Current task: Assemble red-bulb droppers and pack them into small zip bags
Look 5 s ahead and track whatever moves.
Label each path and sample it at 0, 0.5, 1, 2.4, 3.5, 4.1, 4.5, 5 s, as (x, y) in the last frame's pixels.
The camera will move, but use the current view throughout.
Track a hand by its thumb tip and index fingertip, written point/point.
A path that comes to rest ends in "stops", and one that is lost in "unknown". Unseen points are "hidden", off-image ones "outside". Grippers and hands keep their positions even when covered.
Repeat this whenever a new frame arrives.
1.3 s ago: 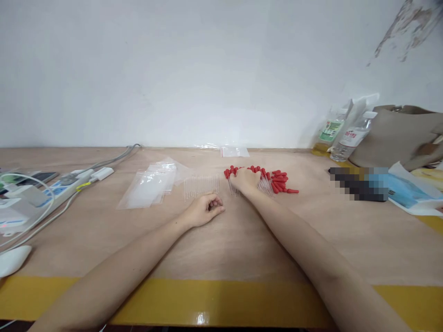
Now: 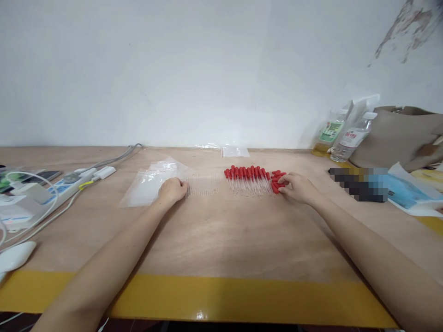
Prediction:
red rubber bulb: (281, 185) (281, 185) (282, 185) (240, 200) (238, 204) (186, 170) (190, 174) (189, 175)
clear dropper tube: (188, 187) (189, 186) (190, 186) (228, 201) (229, 206) (180, 176) (186, 183) (186, 184)
left hand: (186, 184)/(183, 190) (188, 181)/(182, 187) (188, 183)/(183, 188) (225, 202)/(229, 201) (230, 206)/(234, 205) (179, 178)/(181, 175) (190, 182)/(188, 182) (194, 181)/(191, 189)
right hand: (281, 188)/(279, 186) (283, 183)/(280, 183) (283, 184)/(278, 183) (238, 203)/(233, 201) (235, 206)/(233, 207) (268, 183)/(266, 184) (281, 187)/(282, 188) (275, 185)/(278, 187)

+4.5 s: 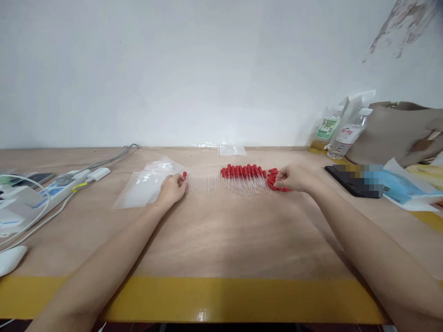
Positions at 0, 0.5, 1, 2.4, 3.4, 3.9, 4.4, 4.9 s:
red rubber bulb: (276, 187) (273, 185) (253, 179) (236, 197) (234, 200) (202, 170) (187, 174) (187, 175)
clear dropper tube: hidden (190, 184) (204, 181) (225, 198) (225, 201) (194, 177) (184, 183) hidden
left hand: (186, 182)/(184, 182) (190, 181)/(187, 189) (203, 183)/(203, 183) (216, 201)/(225, 202) (220, 202)/(227, 202) (195, 179)/(197, 179) (185, 181)/(186, 180) (193, 181)/(187, 186)
right hand: (277, 185)/(278, 186) (272, 184)/(275, 185) (251, 182)/(249, 176) (234, 200)/(232, 199) (230, 203)/(229, 202) (255, 186)/(253, 177) (294, 194)/(290, 190) (284, 183)/(283, 183)

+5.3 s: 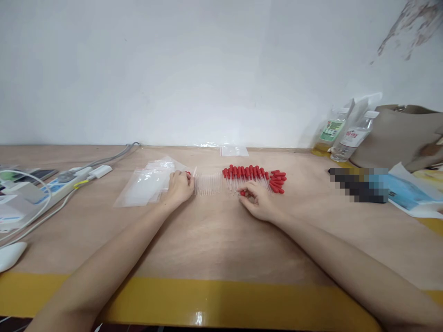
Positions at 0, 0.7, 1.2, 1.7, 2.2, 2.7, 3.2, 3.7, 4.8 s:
red rubber bulb: (244, 193) (239, 196) (239, 198) (236, 201) (235, 197) (190, 174) stops
clear dropper tube: (194, 174) (225, 195) (226, 199) (227, 202) (225, 197) (186, 181) hidden hidden (187, 186)
red rubber bulb: hidden hidden hidden hidden (279, 191) (278, 190) (277, 189) (275, 183) (239, 195)
clear dropper tube: hidden hidden hidden hidden hidden hidden (196, 185) (195, 184) (225, 193)
left hand: (193, 177)/(191, 182) (217, 199)/(224, 195) (216, 201)/(227, 198) (219, 204)/(228, 200) (220, 202)/(229, 196) (186, 180)/(188, 178) (197, 180)/(192, 184) (194, 178)/(190, 186) (216, 198)/(224, 195)
right hand: (242, 197)/(238, 191) (236, 198)/(232, 195) (234, 201)/(232, 200) (231, 204)/(231, 204) (232, 199)/(228, 196) (270, 185)/(269, 187) (279, 189)/(279, 186) (275, 187)/(277, 190) (236, 198)/(233, 194)

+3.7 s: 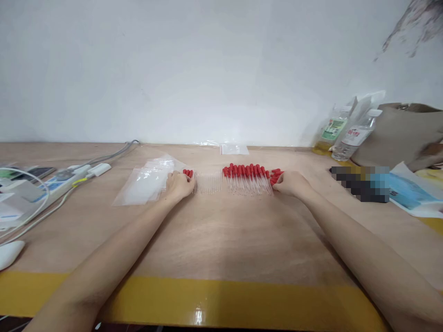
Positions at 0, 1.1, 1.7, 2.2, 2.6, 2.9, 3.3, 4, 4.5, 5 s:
red rubber bulb: (276, 182) (239, 194) (239, 200) (237, 202) (210, 171) (192, 171) stops
clear dropper tube: (195, 183) (225, 192) (227, 200) (227, 202) (201, 178) (188, 180) hidden hidden (185, 184) (185, 184)
red rubber bulb: hidden hidden hidden hidden hidden hidden (276, 182) (274, 177) (256, 177) (239, 194)
clear dropper tube: hidden hidden hidden hidden hidden hidden (198, 183) (199, 183) (214, 181) (226, 193)
left hand: (194, 177)/(189, 185) (217, 197)/(224, 194) (216, 202)/(227, 199) (219, 205)/(229, 202) (200, 181)/(202, 180) (187, 179)/(188, 178) (197, 180)/(194, 183) (196, 182)/(190, 182) (209, 184)/(210, 186) (215, 194)/(223, 193)
right hand: (276, 186)/(278, 189) (237, 197)/(233, 193) (235, 202)/(234, 203) (231, 205)/(232, 205) (246, 188)/(247, 178) (268, 184)/(268, 187) (277, 190)/(276, 189) (275, 185)/(274, 188) (255, 181)/(253, 175) (238, 196)/(233, 194)

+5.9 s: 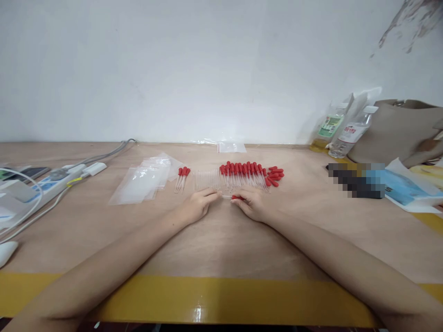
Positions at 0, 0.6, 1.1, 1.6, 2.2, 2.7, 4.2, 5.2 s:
red rubber bulb: (236, 196) (234, 200) (210, 169) (192, 171) stops
clear dropper tube: (225, 196) (225, 200) (201, 178) (189, 180) hidden hidden (185, 184) (185, 184)
red rubber bulb: hidden (274, 183) (273, 180) (273, 178) (270, 176) (253, 178) (234, 198) (193, 169)
clear dropper tube: hidden hidden hidden hidden (199, 182) (198, 172) (224, 199) (188, 177)
left hand: (210, 198)/(224, 195) (214, 200)/(226, 198) (199, 182)/(205, 177) (192, 178)/(192, 181) (198, 179)/(194, 183) (198, 174)/(196, 177) (212, 199)/(224, 197) (189, 176)/(192, 174)
right hand: (233, 200)/(231, 201) (230, 203)/(230, 204) (246, 180)/(248, 169) (276, 183)/(276, 184) (270, 181)/(270, 181) (252, 178)/(254, 181) (231, 201)/(230, 202) (263, 170)/(263, 168)

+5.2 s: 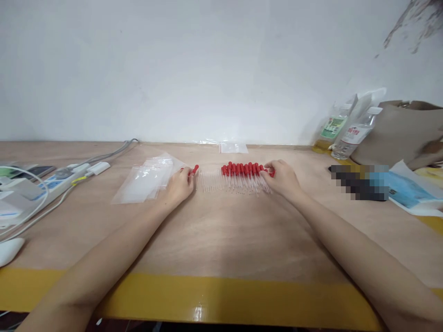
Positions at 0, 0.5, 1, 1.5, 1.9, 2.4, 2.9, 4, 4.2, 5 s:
red rubber bulb: (276, 183) (276, 183) (276, 180) (237, 188) (235, 194) (236, 196) (235, 200) (229, 195) (205, 169) (199, 171)
clear dropper tube: hidden (202, 181) (202, 177) (221, 189) (223, 193) (225, 196) (225, 201) (222, 196) (197, 175) hidden
left hand: (191, 177)/(193, 174) (200, 174)/(197, 179) (201, 170)/(195, 178) (212, 192)/(216, 191) (216, 195)/(220, 194) (217, 199)/(224, 200) (217, 202)/(225, 201) (217, 197)/(223, 196) (198, 177)/(200, 177) (203, 175)/(199, 179)
right hand: (265, 171)/(265, 169) (280, 174)/(280, 176) (277, 183)/(279, 183) (241, 191)/(239, 189) (236, 196)/(229, 192) (235, 198)/(231, 198) (232, 203)/(230, 204) (228, 198)/(225, 195) (256, 172)/(257, 166) (276, 179)/(279, 176)

